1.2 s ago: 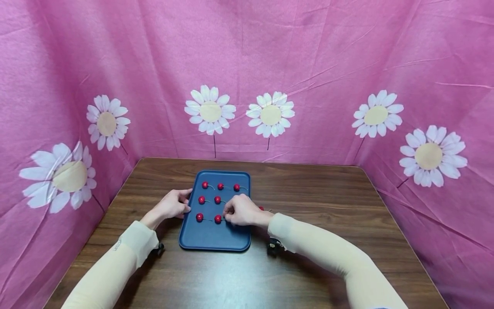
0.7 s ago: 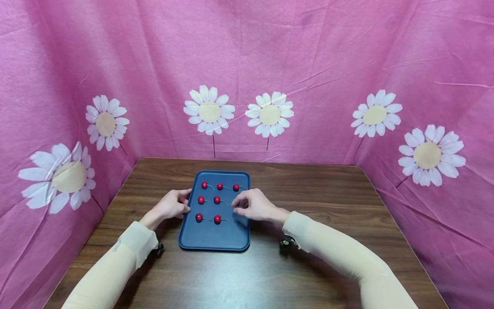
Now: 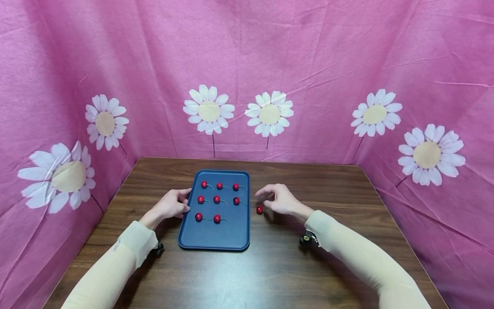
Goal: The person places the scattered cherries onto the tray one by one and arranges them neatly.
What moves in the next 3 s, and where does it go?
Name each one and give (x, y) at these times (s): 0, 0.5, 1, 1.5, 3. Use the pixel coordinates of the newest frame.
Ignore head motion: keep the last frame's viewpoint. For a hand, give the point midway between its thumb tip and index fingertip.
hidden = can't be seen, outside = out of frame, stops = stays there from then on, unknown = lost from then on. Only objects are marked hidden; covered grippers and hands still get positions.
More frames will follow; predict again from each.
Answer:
red cherry with stem: (259, 209) (259, 209) (259, 210) (258, 211) (240, 213)
right hand: (265, 201) (267, 212) (267, 213) (266, 214) (248, 217)

